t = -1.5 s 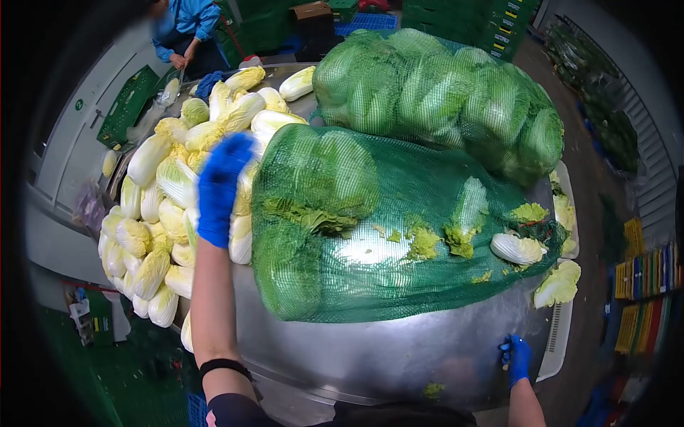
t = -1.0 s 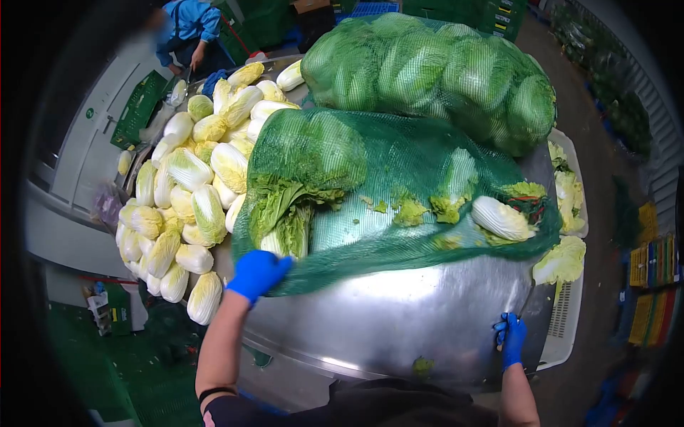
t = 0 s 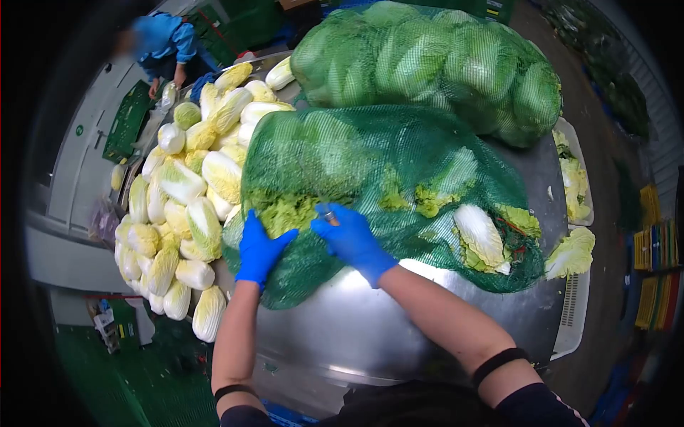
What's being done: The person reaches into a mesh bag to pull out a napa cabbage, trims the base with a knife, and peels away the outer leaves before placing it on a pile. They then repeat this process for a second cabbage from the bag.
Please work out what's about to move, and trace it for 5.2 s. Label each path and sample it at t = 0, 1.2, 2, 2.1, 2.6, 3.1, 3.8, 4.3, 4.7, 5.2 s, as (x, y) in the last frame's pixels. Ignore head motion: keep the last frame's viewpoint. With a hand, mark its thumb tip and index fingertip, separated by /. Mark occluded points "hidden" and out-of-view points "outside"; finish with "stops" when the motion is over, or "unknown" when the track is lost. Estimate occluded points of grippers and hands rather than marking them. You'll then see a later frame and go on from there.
curved knife: (329, 217) (531, 367) (610, 280) (598, 284) (528, 335) (520, 311) (518, 307) (536, 305) (529, 318) (530, 315)
leafy green napa cabbage: (286, 219) (514, 312) (518, 322) (512, 320) (517, 319) (516, 313) (514, 320) (516, 342) (510, 351) (505, 355)
cabbage base with outer leaves: hidden hidden hidden hidden hidden hidden hidden (567, 265) (556, 289) (556, 289)
left hand: (293, 231)/(255, 206) (469, 324)/(451, 284) (506, 344)/(513, 303) (500, 342)/(504, 301) (506, 337)/(507, 295) (502, 334)/(505, 291) (499, 343)/(503, 299) (520, 338)/(506, 303) (502, 345)/(501, 317) (490, 334)/(480, 312)
right hand: (311, 222)/(317, 219) (509, 363)/(551, 341) (584, 299)/(588, 290) (579, 288)/(580, 286) (525, 339)/(527, 337) (518, 334)/(519, 333) (512, 324)/(515, 312) (528, 336)/(531, 325) (516, 349)/(519, 329) (517, 345)/(519, 327)

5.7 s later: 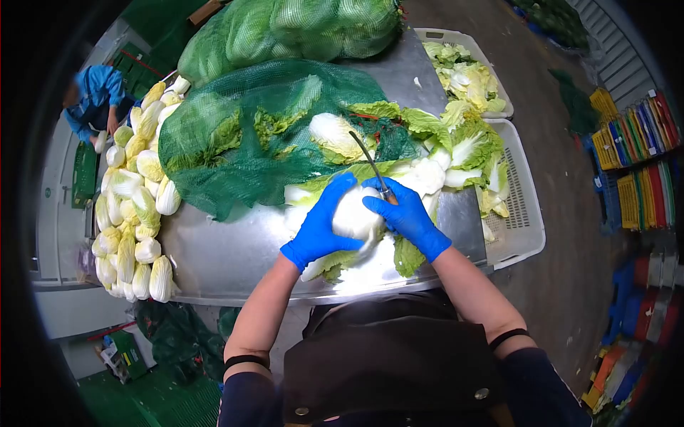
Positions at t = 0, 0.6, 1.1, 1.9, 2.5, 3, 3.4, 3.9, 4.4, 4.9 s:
curved knife: (373, 167) (426, 204) (382, 182) (429, 202) (413, 231) (410, 211) (418, 220) (435, 161) (393, 174) (403, 200)
leafy green napa cabbage: (357, 216) (348, 201) (350, 191) (332, 190) (378, 211) (389, 209) (390, 209) (377, 212) (376, 217) (372, 204)
left hand: (360, 242)/(344, 178) (360, 223)/(329, 173) (355, 216)/(337, 168) (296, 189)/(313, 173) (388, 234)/(363, 187) (399, 229)/(378, 184) (400, 228)/(379, 184) (391, 249)/(353, 185) (312, 194)/(297, 182) (386, 235)/(356, 173)
right hand: (365, 204)/(367, 191) (397, 212)/(417, 182) (359, 200)/(371, 165) (396, 210)/(420, 166) (406, 229)/(412, 224) (416, 230)/(422, 232) (416, 228)/(423, 229) (421, 194)/(416, 183) (388, 202)/(385, 187) (381, 220)/(384, 175)

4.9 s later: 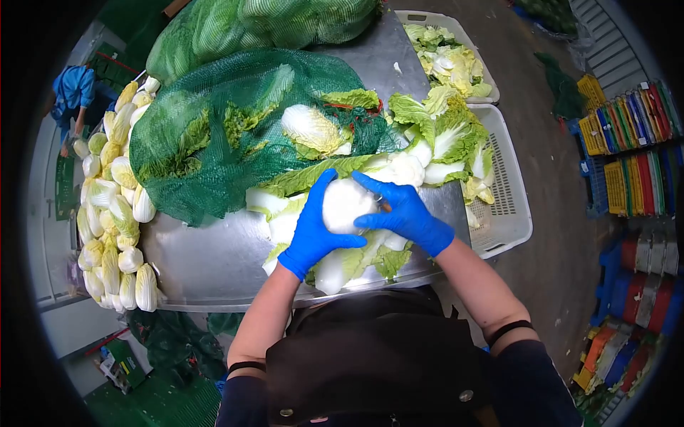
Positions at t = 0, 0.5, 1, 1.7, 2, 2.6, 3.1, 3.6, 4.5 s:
curved knife: (382, 203) (370, 197) (444, 175) (391, 189) (372, 241) (365, 215) (308, 242) (410, 205) hidden
leafy green napa cabbage: (347, 208) (351, 220) (287, 210) (294, 215) (329, 258) (328, 273) (309, 234) (301, 213) (342, 280)
left hand: (364, 241)/(329, 173) (370, 242)/(338, 190) (234, 229)/(247, 194) (259, 231)/(269, 192) (305, 261)/(317, 219) (283, 255)/(322, 236) (260, 217)/(290, 191) (214, 265)/(262, 203) (304, 255)/(344, 243)
right hand: (358, 226)/(360, 175) (350, 207)/(348, 191) (425, 172)/(427, 162) (360, 244)/(370, 207) (341, 274)/(349, 207) (344, 262)/(349, 231) (333, 286)/(331, 239) (360, 275)/(373, 205) (371, 243)/(361, 217)

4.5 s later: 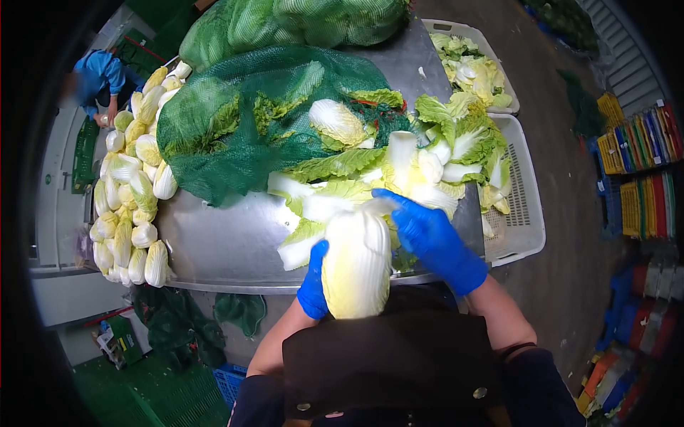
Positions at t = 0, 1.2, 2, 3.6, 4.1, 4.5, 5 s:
curved knife: hidden hidden (439, 218) (441, 185) (441, 183) stops
leafy green napa cabbage: (356, 264) (258, 239) (99, 173) hidden hidden hidden hidden
large pale napa cabbage: (199, 112) (199, 112) (199, 112) (199, 112) (281, 148) (283, 137) (388, 191)
left hand: (322, 235)/(361, 228) (221, 225)/(263, 200) (96, 191)/(100, 184) (152, 127)/(141, 120) (246, 137)/(243, 142) (240, 116)/(234, 111) (387, 222)/(374, 161)
right hand: (389, 220)/(381, 198) (349, 235)/(346, 231) (449, 190)/(446, 192) (424, 195)/(419, 198) (289, 160)/(318, 123) (313, 164)/(337, 120) (440, 184)/(435, 211)

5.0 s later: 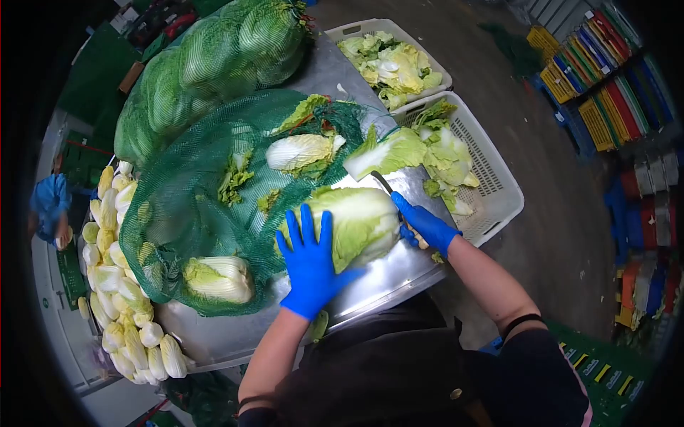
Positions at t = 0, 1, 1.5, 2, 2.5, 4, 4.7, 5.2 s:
curved knife: (391, 194) (386, 211) (387, 205) (367, 206) (340, 206) (348, 160) (388, 202) (410, 226)
large pale napa cabbage: (344, 226) (345, 215) (346, 214) (329, 237) (327, 236) (335, 212) (249, 246) (339, 245)
left hand: (350, 262)/(315, 212) (336, 224)/(314, 185) (336, 238)/(309, 192) (322, 256)/(271, 227) (310, 242)/(280, 213) (332, 266)/(293, 231) (199, 271)/(214, 236) (357, 263)/(317, 214)
right hand: (391, 202)/(397, 226) (382, 222)/(392, 223) (383, 212)/(384, 194) (374, 242)/(353, 198) (346, 225)/(346, 204) (347, 202)/(346, 184) (365, 224)/(373, 187) (403, 222)/(406, 216)

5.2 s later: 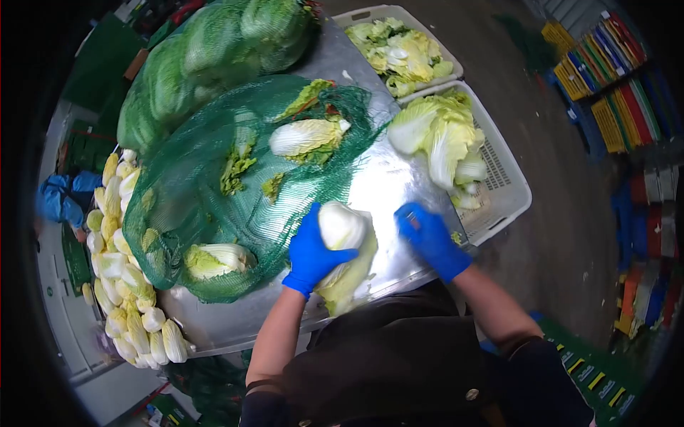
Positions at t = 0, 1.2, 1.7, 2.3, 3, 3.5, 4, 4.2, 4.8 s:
curved knife: (411, 220) (369, 217) (384, 223) (372, 222) (379, 225) (382, 172) (341, 193) (333, 190) (318, 204)
large pale napa cabbage: (340, 235) (352, 232) (347, 235) (341, 245) (349, 241) (339, 245) (340, 244) (337, 246) (332, 248)
left hand: (356, 255)/(317, 204) (366, 253)/(333, 206) (358, 254)/(319, 207) (356, 270)/(314, 216) (311, 231)/(300, 215) (340, 239)/(312, 207) (295, 235)/(281, 220) (359, 264)/(317, 215) (357, 262)/(308, 224)
right hand: (404, 216)/(408, 209) (379, 235)/(384, 234) (393, 242)/(396, 248) (357, 235)/(353, 212) (365, 231)/(362, 208) (379, 206)/(380, 189) (342, 229)/(338, 207) (338, 227)/(333, 208) (324, 236)/(324, 211)

